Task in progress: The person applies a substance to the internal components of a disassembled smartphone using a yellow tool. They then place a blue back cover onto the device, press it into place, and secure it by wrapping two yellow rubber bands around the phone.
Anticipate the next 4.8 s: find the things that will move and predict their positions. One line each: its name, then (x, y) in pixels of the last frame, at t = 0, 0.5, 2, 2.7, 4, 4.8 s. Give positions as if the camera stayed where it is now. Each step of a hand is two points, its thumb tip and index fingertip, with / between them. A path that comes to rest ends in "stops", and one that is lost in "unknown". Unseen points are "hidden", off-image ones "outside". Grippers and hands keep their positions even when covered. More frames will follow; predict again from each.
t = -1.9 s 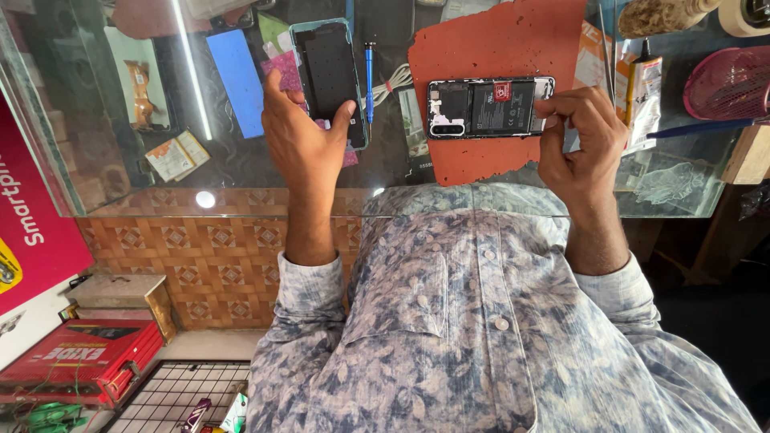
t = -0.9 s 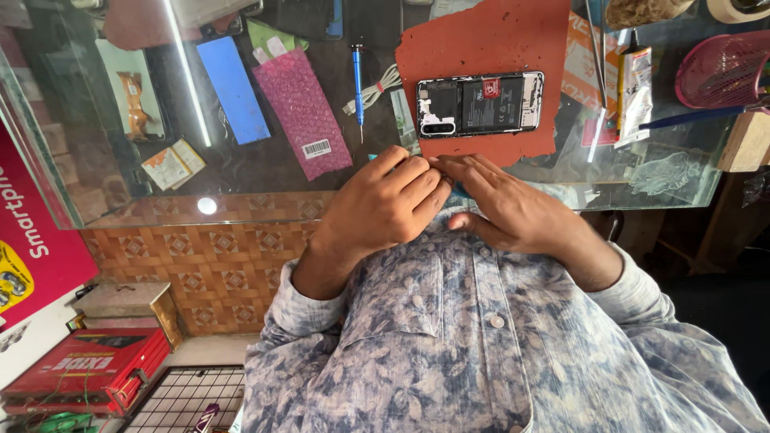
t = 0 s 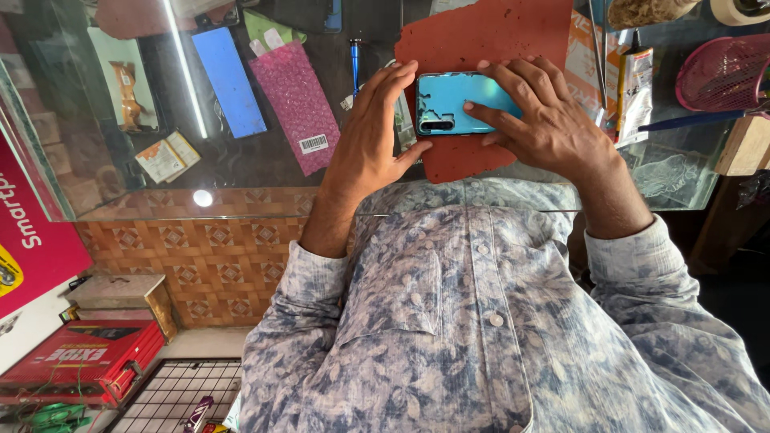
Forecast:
blue phone back cover: (476, 103) (476, 105) (482, 101) (509, 123) (506, 161) (496, 148)
smartphone: (476, 107) (476, 107) (486, 105) (519, 128) (523, 167) (516, 156)
left hand: (433, 148)/(411, 74) (429, 143)/(414, 76) (452, 114)/(471, 90) (477, 136)/(489, 109) (481, 162)/(520, 131) (488, 170)/(501, 153)
right hand: (487, 146)/(466, 107) (487, 147)/(465, 113) (518, 116)/(488, 97) (549, 128)/(538, 129) (526, 164)/(535, 149) (513, 169)/(530, 154)

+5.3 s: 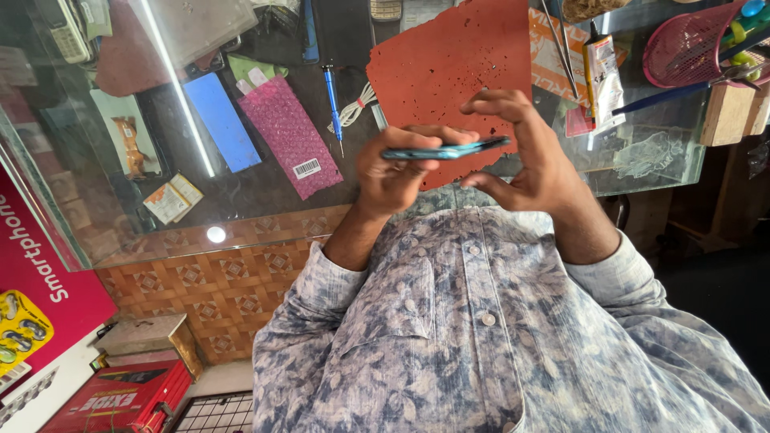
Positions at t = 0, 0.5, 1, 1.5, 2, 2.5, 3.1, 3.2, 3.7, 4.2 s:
blue phone back cover: (445, 148) (457, 128) (456, 126) (472, 130) (491, 145) hidden hidden hidden hidden hidden
smartphone: (445, 150) (457, 133) (456, 131) (472, 133) (491, 147) (472, 155) (480, 157) stops
left hand: (433, 163)/(436, 145) (428, 153)/(439, 126) (432, 147)/(441, 129) (451, 146)/(453, 115) (465, 162)/(471, 139) (449, 145)/(483, 148) (458, 149)/(491, 150) (460, 149)/(490, 150) (417, 124)/(478, 113) (483, 182)/(497, 160)
right hand: (466, 182)/(485, 115) (480, 134)/(475, 123) (472, 138)/(476, 126) (487, 151)/(503, 135) (501, 189)/(530, 116) (503, 166)/(517, 58) (513, 164)/(524, 72) (512, 165)/(527, 80) (512, 166)/(526, 76) (531, 171)/(526, 73)

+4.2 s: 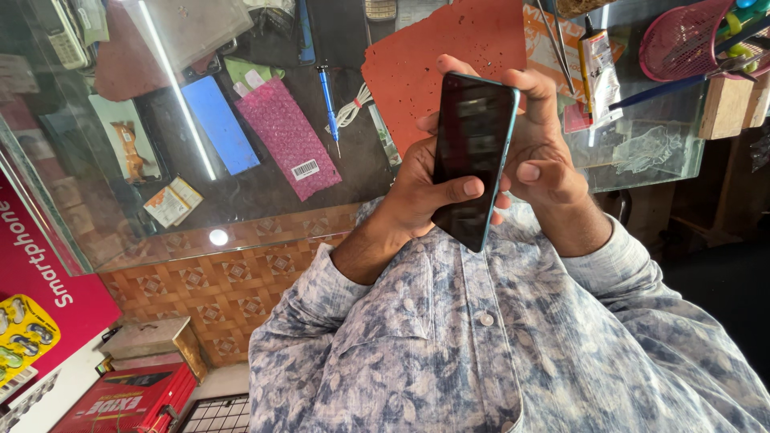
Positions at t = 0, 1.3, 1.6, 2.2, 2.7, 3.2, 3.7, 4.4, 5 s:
smartphone: (473, 159) (476, 172) (478, 173) (480, 170) (482, 169) (474, 160) (488, 149) (461, 92) (465, 90)
left hand: (477, 181)/(491, 159) (478, 191)/(494, 180) (481, 190)/(498, 178) (486, 191)/(504, 166) (488, 192)/(503, 173) (489, 182)/(494, 162) (490, 170)/(491, 139) (478, 101)/(483, 80) (483, 96)/(489, 78)
right hand: (523, 169)/(516, 70) (502, 176)/(509, 94) (501, 183)/(511, 97) (503, 182)/(513, 94) (509, 181)/(517, 97) (534, 166)/(515, 85) (502, 149)/(502, 132) (578, 113)/(603, 66) (562, 64)/(581, 29)

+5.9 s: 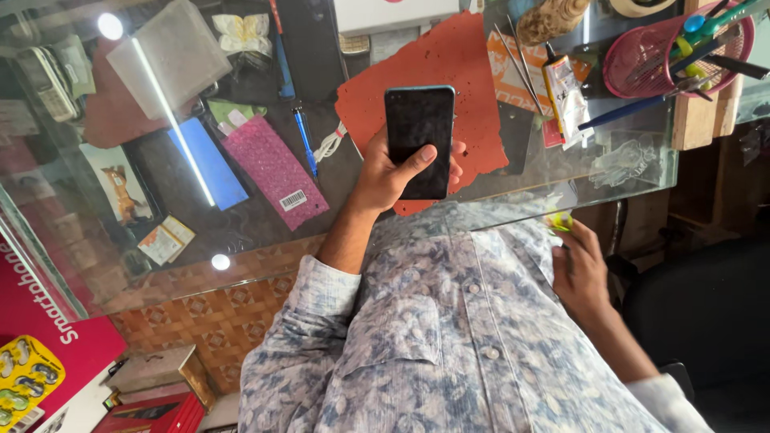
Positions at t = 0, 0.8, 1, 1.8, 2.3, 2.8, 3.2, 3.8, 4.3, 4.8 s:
blue phone back cover: hidden hidden hidden hidden hidden (396, 226) (434, 220) (451, 216) (466, 214) (472, 234)
smartphone: (420, 141) (399, 154) (393, 161) (385, 190) (384, 188) (396, 229) (430, 229) (451, 222) (464, 220) (474, 239)
bunch of colored rubber bands: (559, 221) (481, 128) stops
yellow rubber band: hidden hidden hidden (453, 181) (516, 180) (470, 215) (511, 208) (509, 208) (493, 211) (525, 208)
left hand: (433, 151)/(440, 124) (354, 150)/(422, 126) (341, 151)/(423, 133) (358, 211)/(422, 187) (393, 213)/(427, 186) (398, 247)/(400, 222) (396, 238)/(395, 221) (418, 234)/(430, 209) (443, 232)/(462, 192) (446, 249)/(466, 206)
right hand: (551, 243)/(552, 224) (525, 124)/(513, 111) (501, 141)/(494, 132) (473, 165)/(468, 181) (482, 209)/(469, 179) (441, 233)/(446, 212) (481, 222)/(482, 214) (474, 233)/(478, 216) (471, 233)/(466, 232) (488, 229)/(499, 212)

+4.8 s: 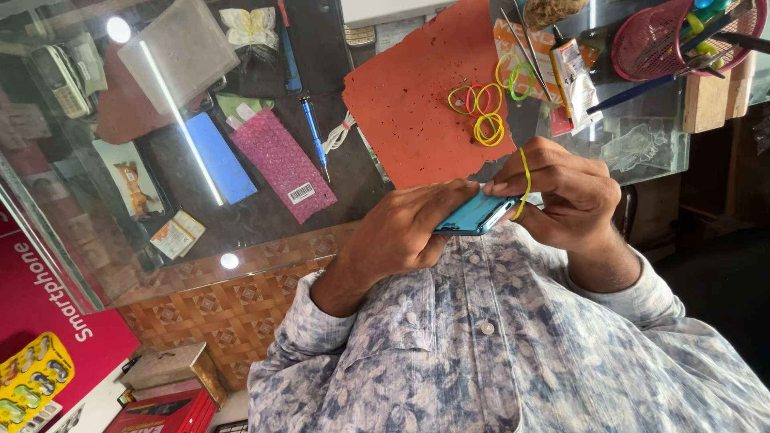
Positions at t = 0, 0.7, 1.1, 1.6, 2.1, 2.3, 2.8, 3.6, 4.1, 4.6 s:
blue phone back cover: (474, 210) (471, 192) hidden hidden hidden hidden hidden hidden hidden hidden
smartphone: (476, 215) (471, 197) (413, 180) (464, 200) (451, 193) (427, 181) (367, 146) (401, 165) (329, 185) (413, 194)
yellow rubber band: (527, 182) (485, 172) (483, 153) (505, 186) (465, 178) (435, 162) (346, 115) (395, 139) (319, 164) (416, 167)
yellow rubber band: hidden hidden hidden hidden hidden hidden (486, 129) (464, 148) (534, 139) (484, 148)
left hand: (448, 229)/(468, 182) (448, 210)/(463, 171) (410, 177)/(439, 156) (439, 184)/(472, 178) (426, 165)/(472, 187) (390, 149)/(448, 167) (312, 139)/(389, 108) (366, 169)/(435, 145) (298, 190)/(368, 174) (367, 148)/(449, 171)
right hand: (490, 204)/(500, 185) (464, 255)/(482, 171) (647, 131)/(620, 158) (484, 207)/(492, 141) (521, 154)/(515, 132) (549, 94)/(541, 93) (498, 123)/(502, 116) (473, 138)/(459, 146) outside (466, 164)/(460, 125)

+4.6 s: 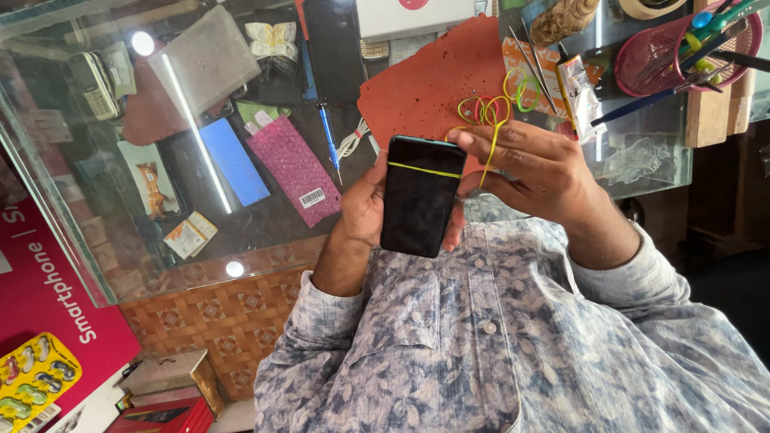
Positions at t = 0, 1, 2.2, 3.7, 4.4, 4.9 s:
smartphone: (421, 196) (454, 192) (456, 189) (466, 184) (456, 174) (446, 175)
yellow rubber band: (425, 170) (446, 201) hidden (471, 166) (472, 147) (455, 138)
yellow rubber band: (491, 153) (520, 172) (483, 168) (530, 167) (442, 172) (443, 169)
left hand: (378, 151)/(456, 174) (396, 206)/(463, 202) (434, 205)/(439, 170) (444, 182)/(460, 196) (447, 169)/(462, 186) (401, 154)/(462, 169)
right hand: (473, 168)/(468, 129) (481, 185)/(494, 172) (474, 197)/(470, 193) (511, 229)/(525, 109) (470, 183)/(472, 174) (482, 181)/(493, 177)

